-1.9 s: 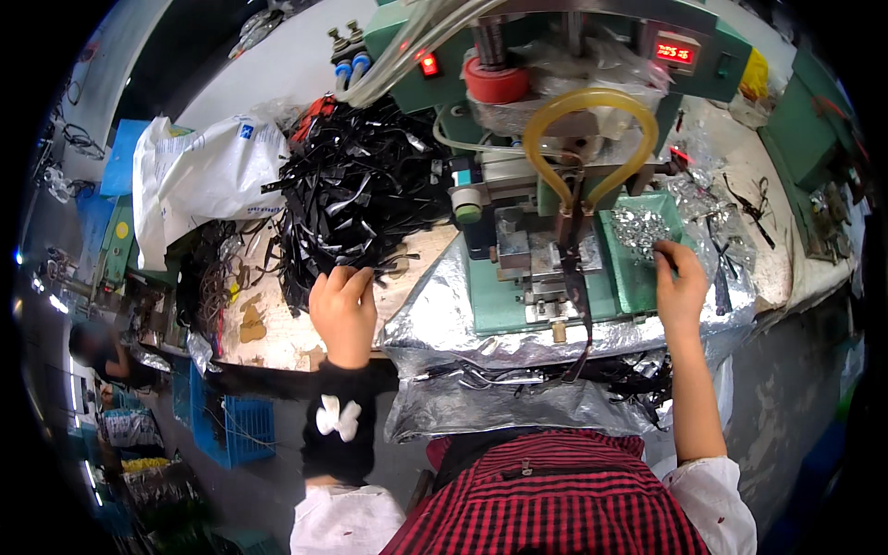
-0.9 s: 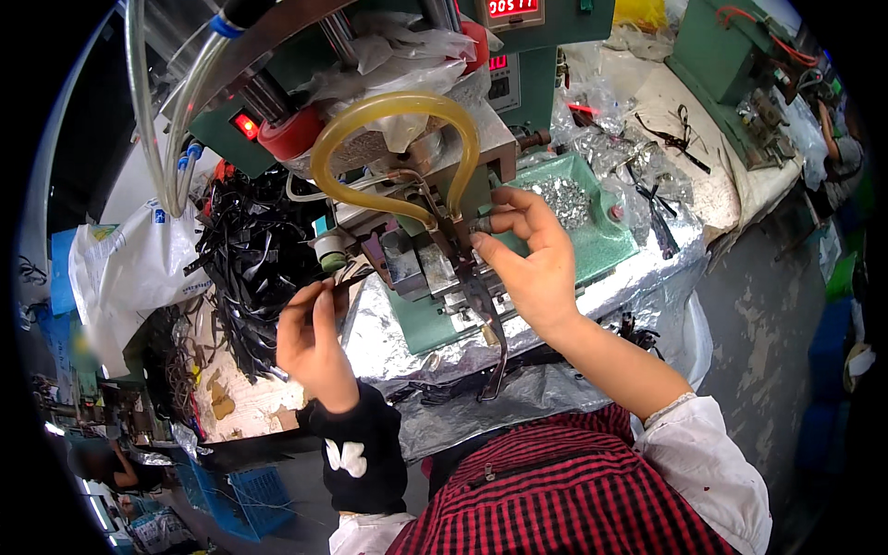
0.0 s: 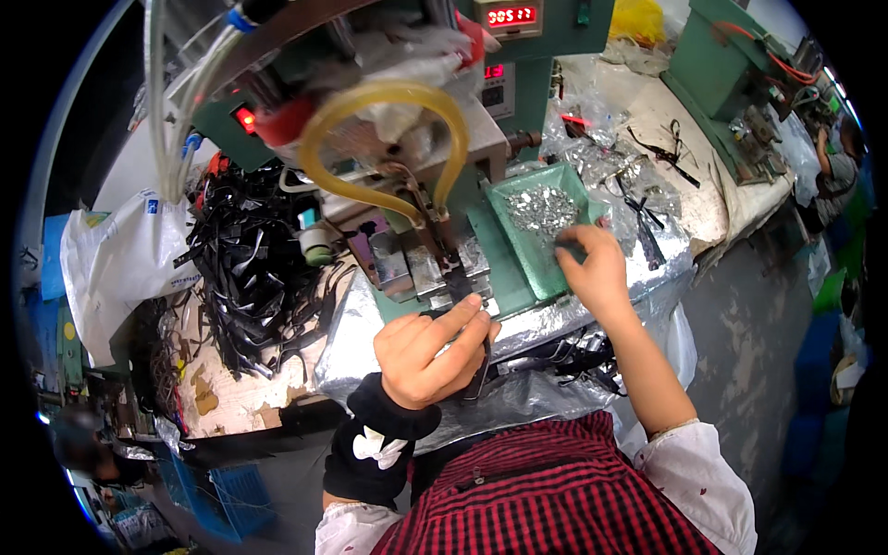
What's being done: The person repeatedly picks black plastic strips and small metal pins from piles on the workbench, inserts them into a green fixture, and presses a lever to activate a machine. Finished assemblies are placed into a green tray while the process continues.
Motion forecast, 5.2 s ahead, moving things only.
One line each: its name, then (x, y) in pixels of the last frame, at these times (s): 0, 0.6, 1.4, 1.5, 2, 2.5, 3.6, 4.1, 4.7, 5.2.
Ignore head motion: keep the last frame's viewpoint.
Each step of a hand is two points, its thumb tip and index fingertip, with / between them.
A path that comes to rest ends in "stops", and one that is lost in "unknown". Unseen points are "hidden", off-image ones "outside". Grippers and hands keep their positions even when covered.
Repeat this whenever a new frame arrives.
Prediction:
black plastic strip: hidden hidden hidden (254, 321) (465, 307) (470, 308) (477, 312) (477, 312) hidden hidden
black plastic strip: hidden hidden hidden hidden hidden hidden (310, 270) (347, 295) (484, 382) (454, 347)
left hand: (482, 324)/(486, 316) (392, 285)/(369, 266) (282, 334)/(282, 317) (276, 325)/(276, 314) (472, 307)/(496, 326) (475, 296)/(498, 314) (313, 276)/(313, 268) (331, 287)/(325, 276) (465, 360)/(492, 344) (452, 379)/(461, 364)
right hand: (565, 252)/(568, 235) (550, 235)/(554, 232) (470, 240)/(475, 217) (463, 245)/(475, 213) (537, 247)/(525, 226) (567, 248)/(564, 240) (552, 267)/(550, 254) (455, 248)/(467, 202) (558, 261)/(548, 247) (561, 256)/(553, 248)

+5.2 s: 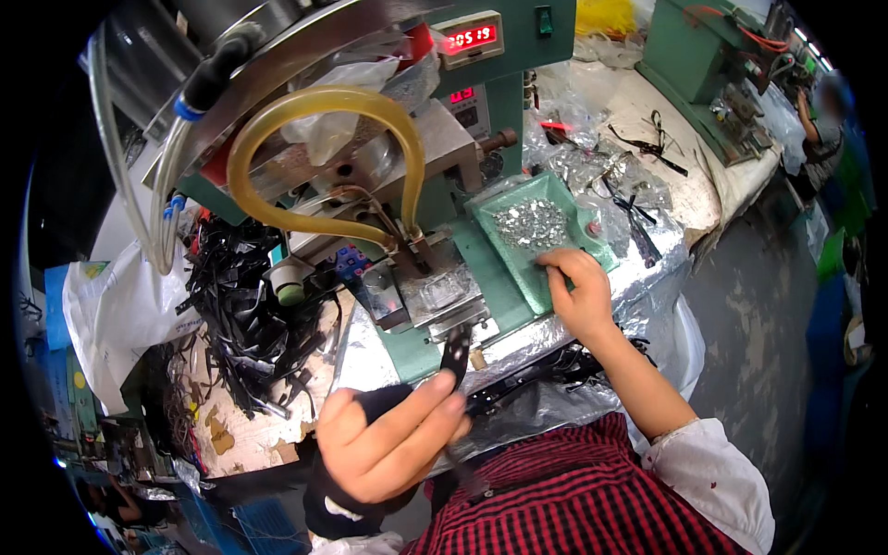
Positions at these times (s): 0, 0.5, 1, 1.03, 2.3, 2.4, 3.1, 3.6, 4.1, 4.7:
black plastic strip: (452, 377) (458, 323) (459, 331) (458, 332) (472, 347) (472, 347) hidden hidden hidden hidden
black plastic strip: hidden hidden hidden hidden (341, 342) (337, 338) (461, 327) (471, 337) stops
left hand: (454, 407)/(460, 394) (499, 356)/(481, 348) (492, 359)/(475, 347) (488, 365)/(473, 351) (334, 335)/(338, 331) (330, 344)/(333, 338) (487, 356)/(485, 349) (473, 394)/(471, 377) (303, 354)/(302, 348) (325, 343)/(335, 331)
right hand: (554, 268)/(544, 261) (549, 257)/(540, 248) (550, 263)/(555, 258) (549, 263)/(554, 259) (456, 273)/(458, 245) (453, 276)/(461, 240) (566, 215)/(573, 182) (550, 257)/(553, 253) (545, 245)/(544, 234) (455, 270)/(453, 242)

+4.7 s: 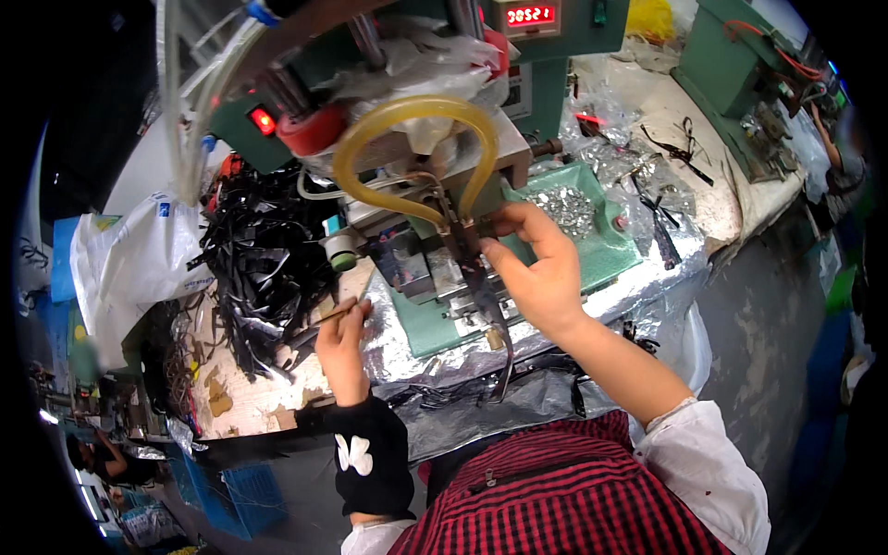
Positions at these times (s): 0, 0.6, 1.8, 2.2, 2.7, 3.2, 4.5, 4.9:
black plastic strip: (341, 311) (482, 298) (496, 308) (496, 308) (496, 308) hidden hidden hidden
black plastic strip: hidden hidden (299, 353) (316, 329) (327, 276) (487, 298) (491, 310) (491, 310)
left hand: (340, 305)/(352, 295) (485, 326)/(502, 312) (410, 272)/(380, 263) (310, 355)/(312, 341) (317, 287)/(319, 277) (507, 325)/(510, 318) (318, 344)/(313, 339) (320, 308)/(321, 295)
right hand: (487, 242)/(489, 214) (514, 255)/(517, 185) (574, 226)/(571, 215) (604, 259)/(600, 248) (477, 250)/(491, 202) (576, 252)/(566, 230) (588, 244)/(585, 234) (561, 252)/(560, 240)

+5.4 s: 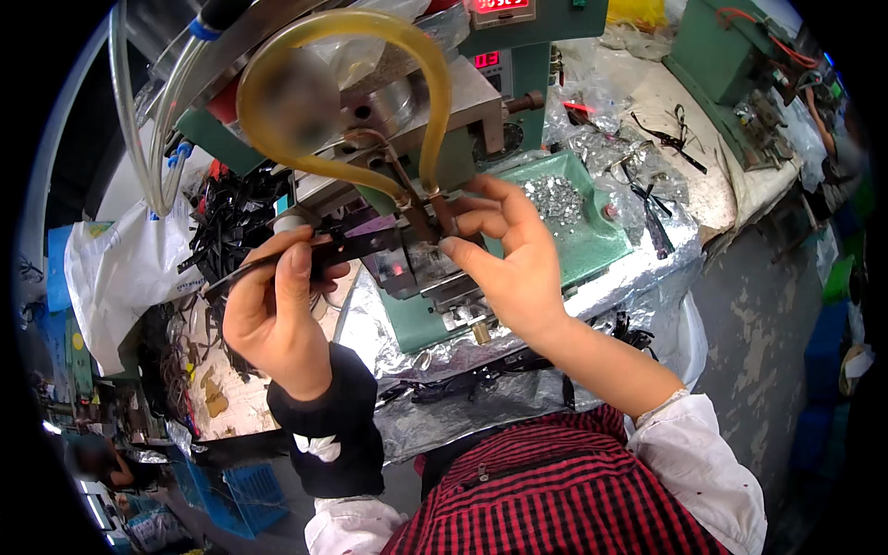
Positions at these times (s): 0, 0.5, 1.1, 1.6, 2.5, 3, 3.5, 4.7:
black plastic strip: (316, 255) (464, 289) (477, 303) (477, 303) hidden hidden hidden hidden
black plastic strip: hidden (285, 365) (285, 365) (293, 330) (325, 328) (465, 293) (474, 308) (474, 308)
left hand: (298, 255)/(306, 242) (482, 317)/(488, 308) (417, 364)/(415, 355) (289, 359)/(286, 360) (318, 325)/(312, 316) (488, 312)/(492, 308) (424, 389)/(420, 378) (316, 313)/(316, 298)
right hand: (450, 258)/(463, 193) (574, 247)/(560, 225) (572, 240)/(573, 235) (558, 229)/(557, 218) (450, 251)/(466, 201) (582, 201)/(594, 167) (554, 231)/(557, 227) (467, 240)/(477, 201)

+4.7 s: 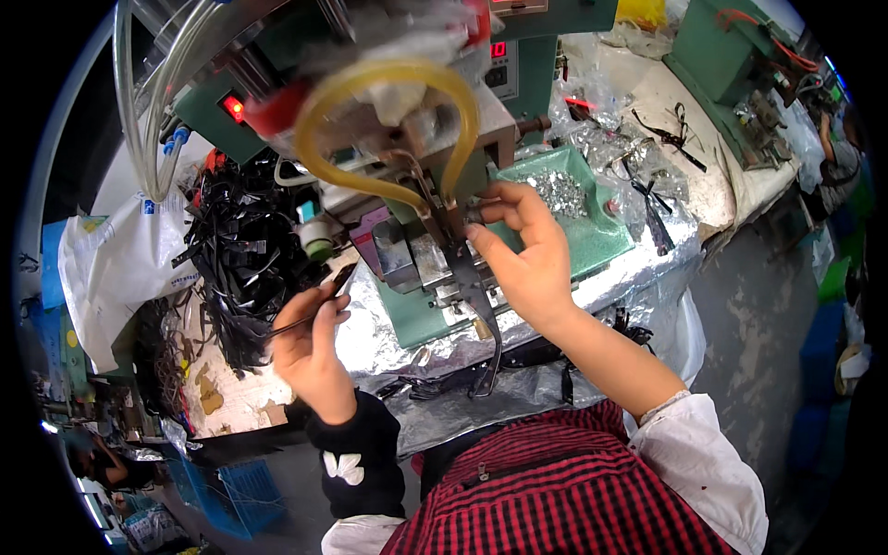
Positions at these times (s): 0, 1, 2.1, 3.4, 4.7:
black plastic strip: (322, 302) (471, 288) (491, 303) hidden hidden
black plastic strip: hidden hidden (315, 291) (470, 287) (481, 299)
left hand: (315, 306)/(316, 291) (497, 317)/(498, 307) (321, 310)/(319, 305) (497, 312)/(498, 305) (304, 272)/(283, 247)
right hand: (471, 232)/(482, 193) (572, 232)/(572, 222) (601, 256)/(598, 245) (584, 220)/(585, 206) (522, 235)/(516, 215)

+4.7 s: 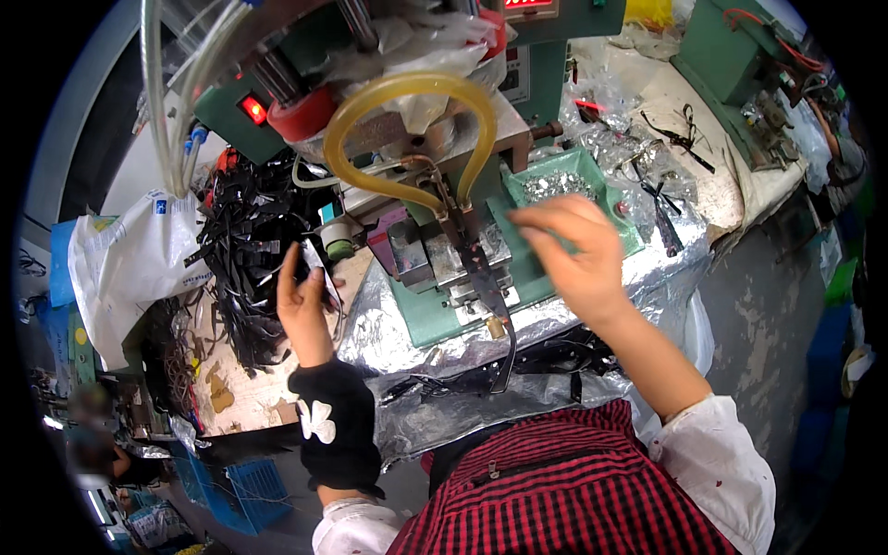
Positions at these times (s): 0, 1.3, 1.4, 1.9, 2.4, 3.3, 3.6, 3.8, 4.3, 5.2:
black plastic strip: (319, 272) (303, 253) (343, 286) (485, 289) (488, 295) (488, 295) (488, 295) hidden hidden hidden
black plastic strip: hidden hidden hidden hidden hidden hidden hidden (308, 300) (448, 295) (499, 296)
left hand: (317, 273)/(297, 248) (314, 258)/(299, 248) (360, 283)/(350, 275) (481, 302)/(497, 295) (285, 330)/(272, 318) (286, 312)/(256, 297) (313, 301)/(307, 289) (313, 303)/(311, 299) (442, 330)/(447, 320) (410, 366)/(406, 358)
right hand: (533, 235)/(526, 216) (457, 235)/(457, 202) (466, 220)/(458, 201) (600, 207)/(593, 189) (594, 220)/(596, 219) (541, 227)/(536, 215) (482, 233)/(495, 194) (461, 245)/(478, 192) (588, 243)/(580, 225) (588, 235)/(591, 228)

